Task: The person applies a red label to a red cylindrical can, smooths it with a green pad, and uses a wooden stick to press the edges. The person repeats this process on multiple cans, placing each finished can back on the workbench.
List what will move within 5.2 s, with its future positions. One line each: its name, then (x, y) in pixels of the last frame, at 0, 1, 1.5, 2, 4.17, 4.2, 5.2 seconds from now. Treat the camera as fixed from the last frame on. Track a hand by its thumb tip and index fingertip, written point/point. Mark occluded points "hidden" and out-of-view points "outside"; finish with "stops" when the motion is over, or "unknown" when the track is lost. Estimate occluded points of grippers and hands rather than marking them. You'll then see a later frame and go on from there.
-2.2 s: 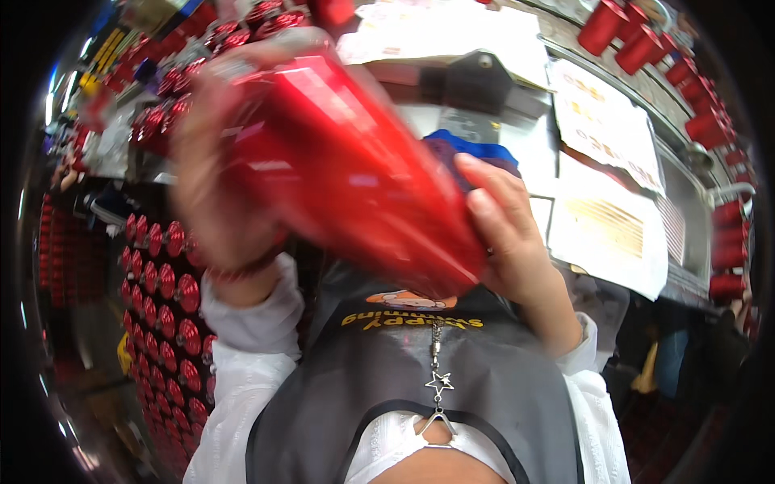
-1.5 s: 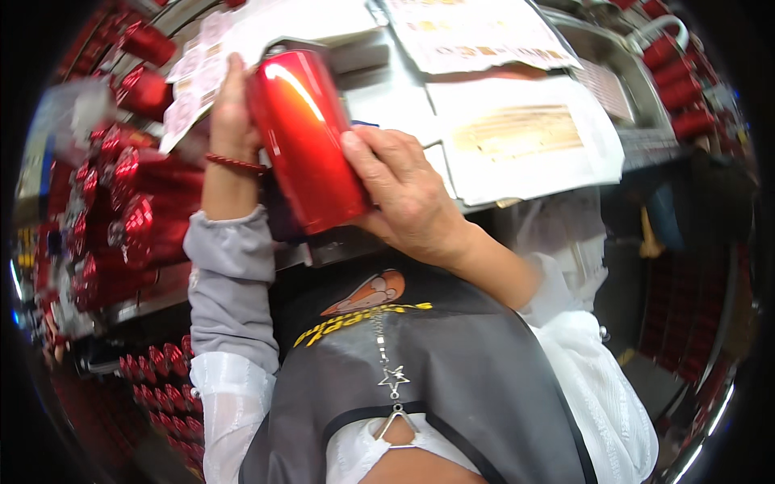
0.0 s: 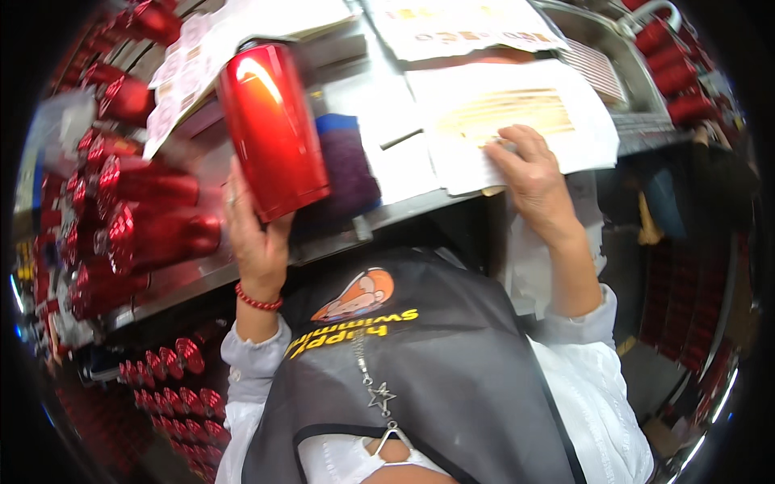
red glossy bottle: (274, 131) (272, 129) (279, 127) (258, 114) (250, 137) (251, 137) (266, 126)
thin gold decal strip: hidden (492, 154) (415, 161) (331, 203) (316, 200) (315, 201) (347, 191)
left hand: (295, 205)/(238, 161) (301, 214)/(248, 165) (312, 210)/(259, 163) (328, 236)/(315, 179) (298, 225)/(288, 221) (295, 225)/(285, 221) (308, 229)/(323, 229)
right hand: (514, 164)/(497, 147) (492, 163)/(497, 159) (434, 162)/(437, 158) (359, 203)/(355, 196) (334, 190)/(351, 178) (334, 191)/(351, 177) (379, 181)/(407, 176)

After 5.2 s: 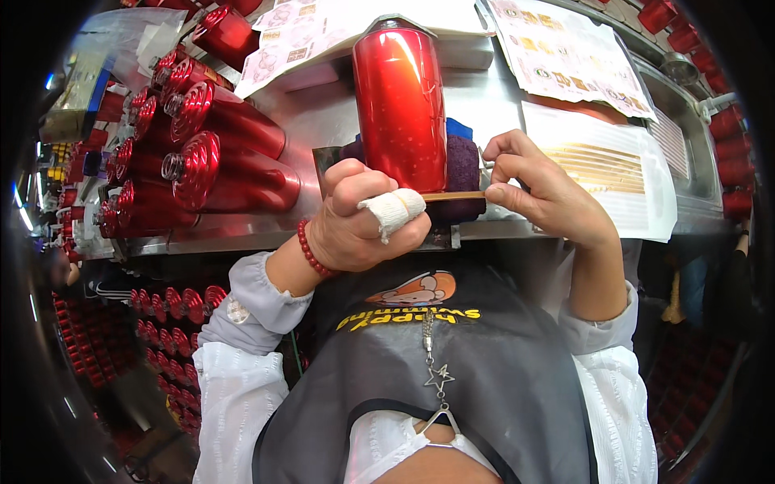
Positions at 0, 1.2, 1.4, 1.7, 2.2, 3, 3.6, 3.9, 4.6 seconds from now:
thin gold decal strip: (451, 196) (457, 192) (442, 195) (449, 194) (449, 194) (457, 194) (435, 196) (421, 198) (424, 198)
left hand: (399, 219)/(420, 225) (399, 204)/(420, 218) (388, 210)/(406, 222) (391, 208)/(406, 221) (393, 206)/(409, 220) (402, 208)/(423, 220) (417, 209)/(445, 209) (396, 200)/(375, 151) (398, 198)/(377, 149)
right hand: (485, 197)/(506, 198) (470, 193)/(489, 191) (466, 193)/(485, 190) (467, 194)/(486, 193) (464, 192)/(481, 190) (462, 193)/(477, 190) (464, 190)/(478, 186) (478, 192)/(474, 175) (468, 220)/(442, 192)

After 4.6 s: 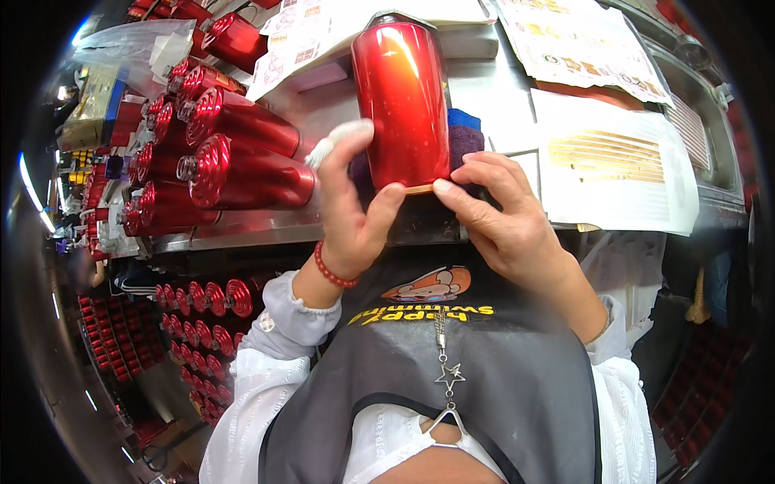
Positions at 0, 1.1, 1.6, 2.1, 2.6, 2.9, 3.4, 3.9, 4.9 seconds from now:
left hand: (401, 191)/(376, 144) (393, 199)/(369, 160) (403, 194)/(388, 155) (398, 215)/(413, 216) (402, 212)/(423, 203) (381, 219)/(385, 193) (385, 219)/(385, 199) (383, 217)/(379, 195) (378, 220)/(375, 194)
right hand: (474, 211)/(443, 184) (473, 211)/(448, 177) (472, 210)/(448, 178) (473, 210)/(449, 175) (514, 188)/(497, 150) (479, 4)/outside (398, 2)/(382, 13) (436, 30)/(393, 39) outside

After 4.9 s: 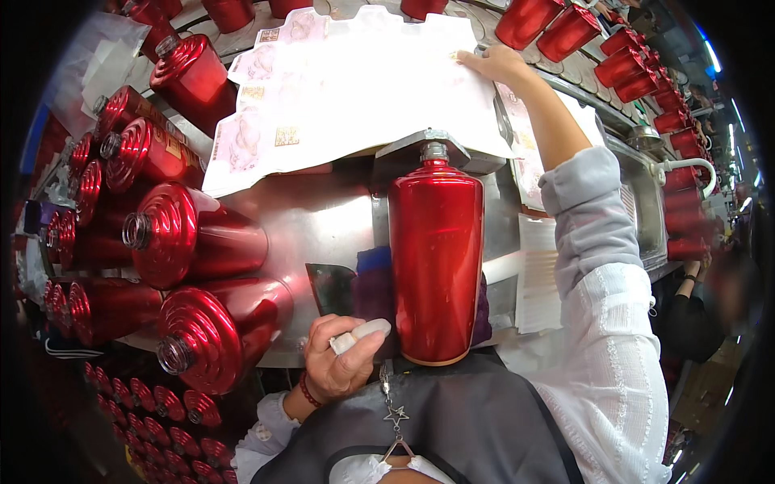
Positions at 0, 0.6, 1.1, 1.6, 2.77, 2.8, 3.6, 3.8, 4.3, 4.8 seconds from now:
decal label with gold characters: (466, 63) (503, 70) (538, 345) (444, 277) (438, 274) stops
left hand: (369, 342)/(382, 333) (419, 331)/(384, 260) (438, 331)/(399, 263) (441, 307)/(431, 240) (442, 311)/(432, 237) (441, 314)/(428, 239) (429, 318)/(420, 246) (434, 318)/(424, 246) (439, 311)/(426, 234) (434, 316)/(422, 228)
right hand: (465, 56)/(482, 57) (516, 60)/(531, 58) (595, 311)/(610, 297) (468, 222)/(477, 197) (447, 300)/(454, 245) (447, 303)/(453, 247) (446, 305)/(449, 252) (449, 305)/(452, 252) (448, 299)/(450, 245) (462, 293)/(475, 206)

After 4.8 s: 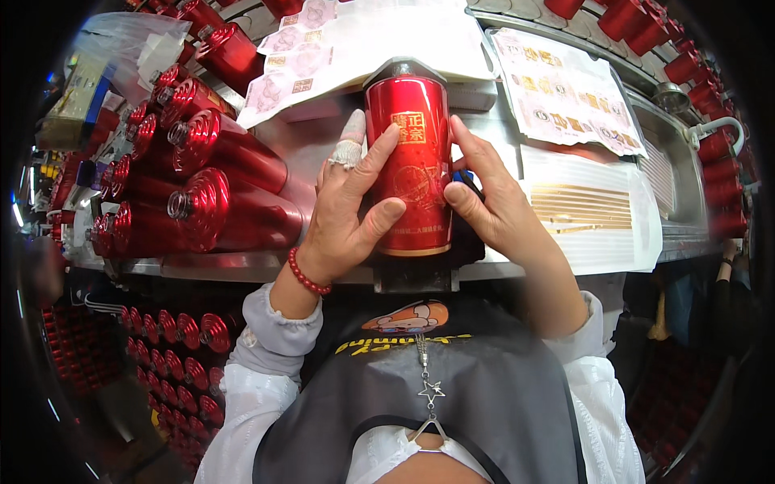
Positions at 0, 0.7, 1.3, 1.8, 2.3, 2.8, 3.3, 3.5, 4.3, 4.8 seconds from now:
dark green scraper pad: hidden hidden hidden hidden hidden hidden hidden hidden (439, 135) (397, 200)
right hand: (441, 193)/(452, 118) (449, 166)/(451, 118) (438, 195)/(455, 118) (480, 201)/(459, 164) (468, 209)/(446, 170) (466, 207)/(453, 165) (435, 218)/(441, 147) (437, 222)/(440, 147) (443, 141)/(445, 110) (417, 208)/(410, 195)

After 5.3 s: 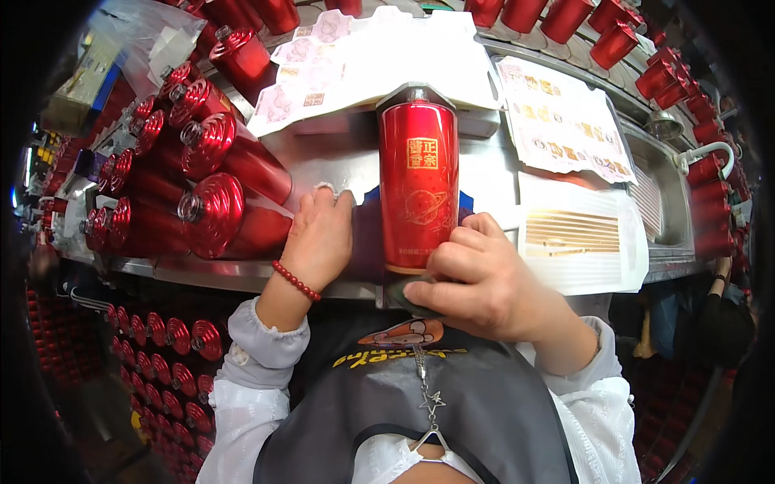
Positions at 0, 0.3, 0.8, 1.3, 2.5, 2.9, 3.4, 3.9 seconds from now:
dark green scraper pad: (406, 294) (453, 118) (417, 288) (472, 212) (468, 185) (470, 214) (414, 235) (472, 235)
dark green scraper pad: hidden hidden hidden (370, 219) (374, 190) (369, 214) (354, 213) (367, 209)
left hand: (339, 218)/(343, 202) (338, 229)/(350, 205) (338, 224)/(335, 208) (365, 220)/(352, 182) (371, 192)/(371, 160) (366, 216)/(363, 180) (349, 223)/(345, 190) (362, 210)/(359, 181)
right hand: (430, 289)/(426, 277) (438, 130)/(448, 117) (445, 281)/(444, 263) (467, 195)/(472, 183) (462, 170)/(461, 149) (465, 197)/(465, 177) (440, 254)/(420, 245) (461, 245)/(463, 221)

